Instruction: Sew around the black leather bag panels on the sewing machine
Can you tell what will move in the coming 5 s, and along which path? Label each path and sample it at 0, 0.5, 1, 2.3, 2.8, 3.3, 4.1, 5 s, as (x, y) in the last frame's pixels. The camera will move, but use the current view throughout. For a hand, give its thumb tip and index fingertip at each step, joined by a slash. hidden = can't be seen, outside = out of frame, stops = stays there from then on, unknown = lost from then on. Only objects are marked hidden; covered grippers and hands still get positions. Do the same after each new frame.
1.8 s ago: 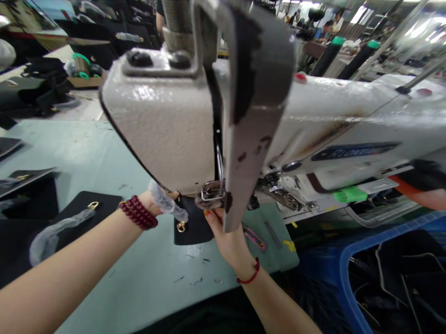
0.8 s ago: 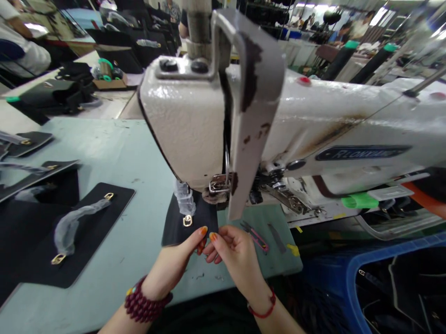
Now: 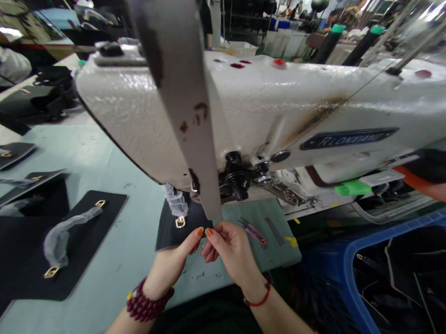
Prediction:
black leather panel with wrapped handle: (181, 213) (183, 213) (183, 208) (175, 190) hidden hidden (165, 223) (164, 220)
left hand: (200, 228)/(197, 238) (202, 229)/(204, 236) (202, 217)/(206, 226) (202, 198)/(202, 206) unknown
right hand: (207, 227)/(209, 242) (208, 228)/(211, 241) (205, 215)/(209, 232) (204, 223)/(204, 236) (206, 225)/(206, 239) (222, 214)/(223, 228) (204, 205)/(210, 223) (207, 201)/(208, 219)

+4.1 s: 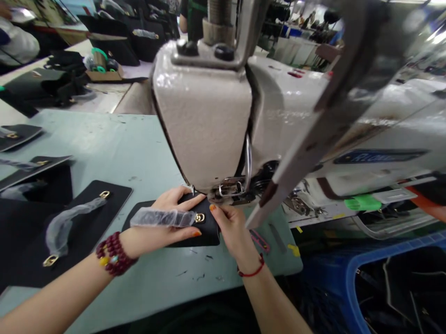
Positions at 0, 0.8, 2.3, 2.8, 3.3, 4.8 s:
black leather panel with wrapped handle: (173, 222) (172, 219) (167, 219) (162, 211) (164, 201) (160, 210)
left hand: (199, 229)/(204, 197) (203, 215)/(204, 196) (203, 208)/(198, 205) (199, 206)/(192, 200) (189, 214)/(189, 202) (211, 200)/(214, 207)
right hand: (212, 207)/(217, 226) (216, 204)/(215, 222) (217, 216)/(221, 237) (214, 203)/(215, 228) (212, 206)/(209, 223) (213, 212)/(210, 223)

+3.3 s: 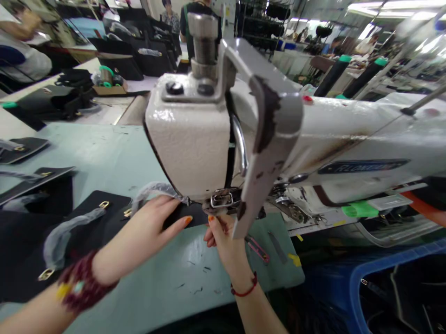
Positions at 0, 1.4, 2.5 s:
black leather panel with wrapped handle: (162, 212) (157, 220) hidden
left hand: (186, 223)/(187, 211) (209, 208)/(212, 216) unknown
right hand: (209, 214)/(206, 232) (210, 221)/(208, 233) (207, 233)/(206, 240)

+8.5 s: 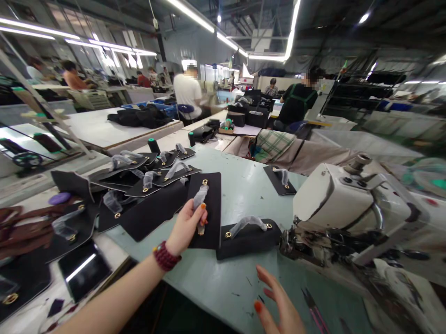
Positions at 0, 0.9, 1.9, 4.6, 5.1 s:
black leather panel with wrapped handle: (203, 208) (264, 225) (265, 225) (249, 237) (252, 239)
left hand: (204, 204)/(204, 211) (263, 227)/(260, 221) (279, 244)/(273, 254) (283, 245)/(284, 265) (235, 271)/(232, 252)
right hand: (259, 295)/(261, 270) (283, 257)/(275, 272) (287, 249)/(280, 262) (292, 259)/(287, 272) (294, 258)/(283, 268)

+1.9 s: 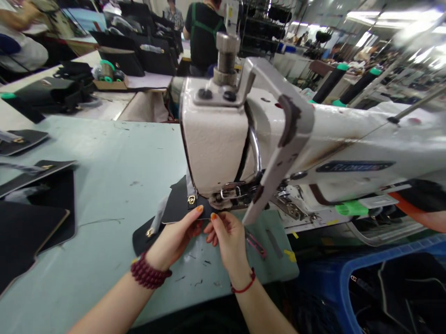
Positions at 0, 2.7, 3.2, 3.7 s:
black leather panel with wrapped handle: (188, 197) (173, 220) (177, 219) (175, 215)
left hand: (203, 212)/(202, 223) (210, 209)/(217, 225) (159, 272)/(155, 249) (182, 224)/(189, 201)
right hand: (213, 212)/(211, 226) (221, 216)/(220, 230) (222, 215)/(216, 228) (207, 213)/(207, 231)

